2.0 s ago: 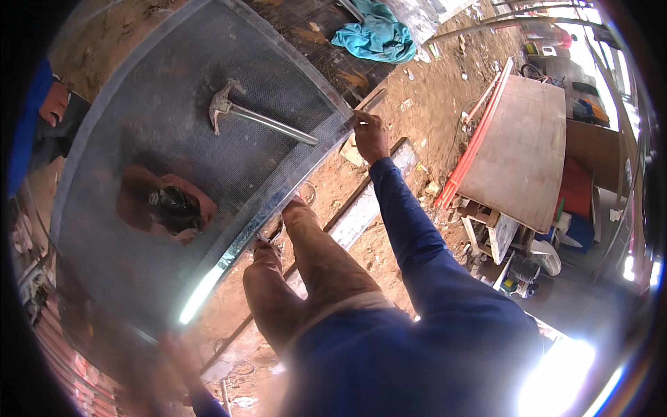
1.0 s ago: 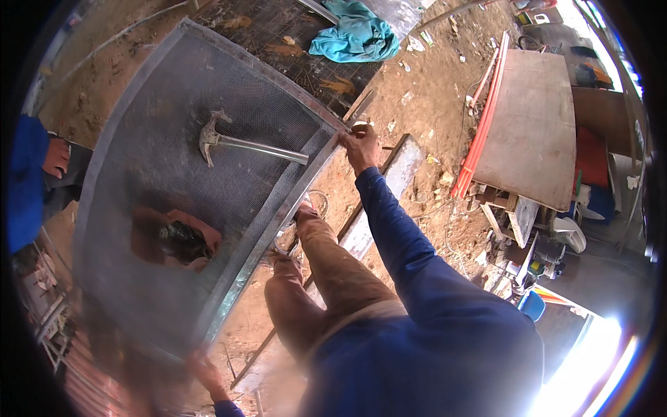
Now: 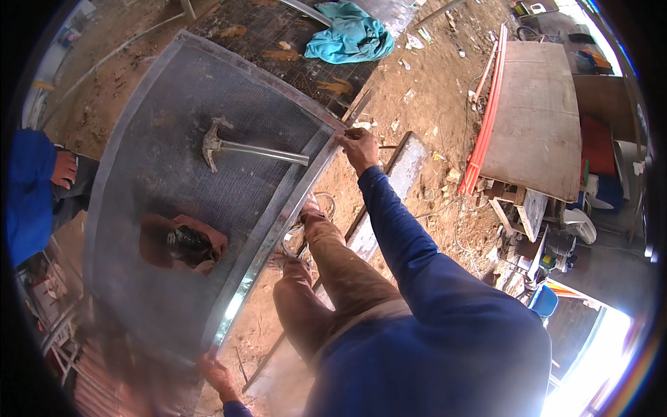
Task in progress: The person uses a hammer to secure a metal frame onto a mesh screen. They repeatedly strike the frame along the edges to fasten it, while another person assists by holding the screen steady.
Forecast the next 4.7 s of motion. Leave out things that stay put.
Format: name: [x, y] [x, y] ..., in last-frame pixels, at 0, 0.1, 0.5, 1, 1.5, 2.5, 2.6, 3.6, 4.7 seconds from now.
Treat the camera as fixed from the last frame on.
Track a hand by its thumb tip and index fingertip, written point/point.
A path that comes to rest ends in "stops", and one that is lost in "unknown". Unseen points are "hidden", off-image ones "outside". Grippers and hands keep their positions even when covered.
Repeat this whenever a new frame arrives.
steel claw hammer: [248, 149] [248, 149] [248, 149] [241, 151] [324, 145] [354, 152] [355, 152] [349, 151] [363, 160]
long aluminum frame strip: [273, 236] [272, 236] [270, 240] [262, 244] [277, 222] [309, 184] [311, 184] [310, 182] [300, 195]
metal-framed mesh screen: [196, 198] [195, 198] [194, 201] [185, 205] [185, 205] [174, 177] [175, 177] [167, 177] [192, 187]
left hand: [216, 360]/[207, 355] [215, 361]/[205, 355] [216, 363]/[207, 359] [237, 309]/[222, 301] [327, 160]/[319, 143] [338, 124]/[340, 117] stops
right hand: [338, 136]/[346, 134] [336, 137]/[344, 136] [331, 146]/[340, 140] [271, 161]/[269, 142] [328, 161]/[333, 145] [343, 140]/[343, 141] [344, 139]/[344, 140] [341, 139]/[342, 145] [355, 166]/[357, 162]

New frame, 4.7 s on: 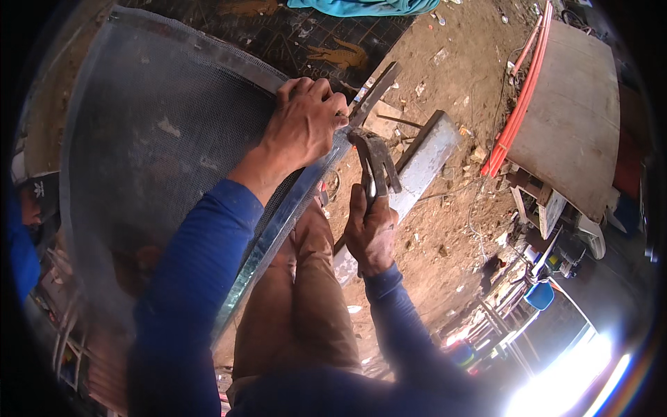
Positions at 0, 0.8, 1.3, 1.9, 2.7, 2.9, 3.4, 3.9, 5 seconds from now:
steel claw hammer: [373, 175] [376, 171] [415, 182] [360, 173] [370, 169] [377, 160] [362, 158] [357, 168] [431, 153]
long aluminum frame strip: [276, 229] [274, 233] [276, 229] [273, 236] [267, 238] [273, 235] [276, 233] [262, 236] [275, 239]
metal-framed mesh screen: [167, 177] [162, 180] [159, 176] [161, 177] [156, 172] [158, 176] [158, 177] [155, 190] [158, 208]
left hand: [342, 113]/[340, 112] [340, 117]/[338, 116] [339, 116]/[340, 111] [334, 116]/[341, 112] [314, 107]/[312, 97] [318, 112]/[315, 101] [315, 107]/[316, 91] [292, 237]/[288, 217] [282, 245]/[282, 229]
right hand: [358, 190]/[363, 179] [358, 188]/[367, 179] [379, 199]/[384, 185] [349, 183]/[355, 180] [352, 173]/[358, 173] [351, 172]/[361, 173] [353, 169]/[361, 175] [334, 162]/[339, 164] [424, 158]/[435, 157]

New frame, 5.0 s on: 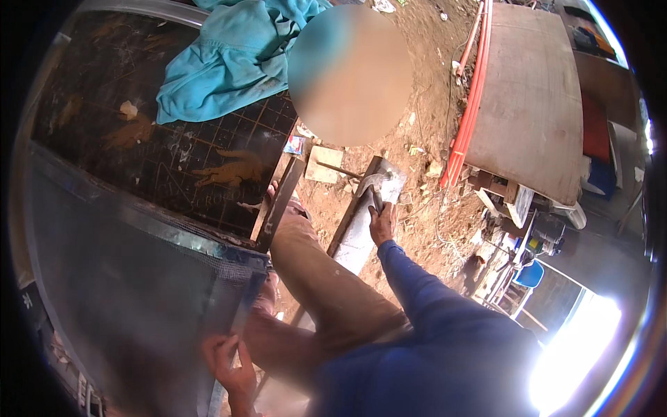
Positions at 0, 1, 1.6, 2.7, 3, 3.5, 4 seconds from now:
long aluminum frame strip: [231, 344] [220, 362] [213, 378] [206, 388] [203, 384] [211, 388] [206, 364]
metal-framed mesh screen: [130, 318] [144, 332] [134, 347] stops
left hand: [240, 346]/[234, 337] [234, 333]/[226, 330] outside outside outside outside outside/[188, 416]
right hand: [370, 208]/[382, 203] [253, 226]/[242, 213] [293, 166]/[285, 146] [280, 188]/[277, 170] [293, 178]/[290, 159] [326, 161]/[310, 141] [291, 145]/[282, 131]

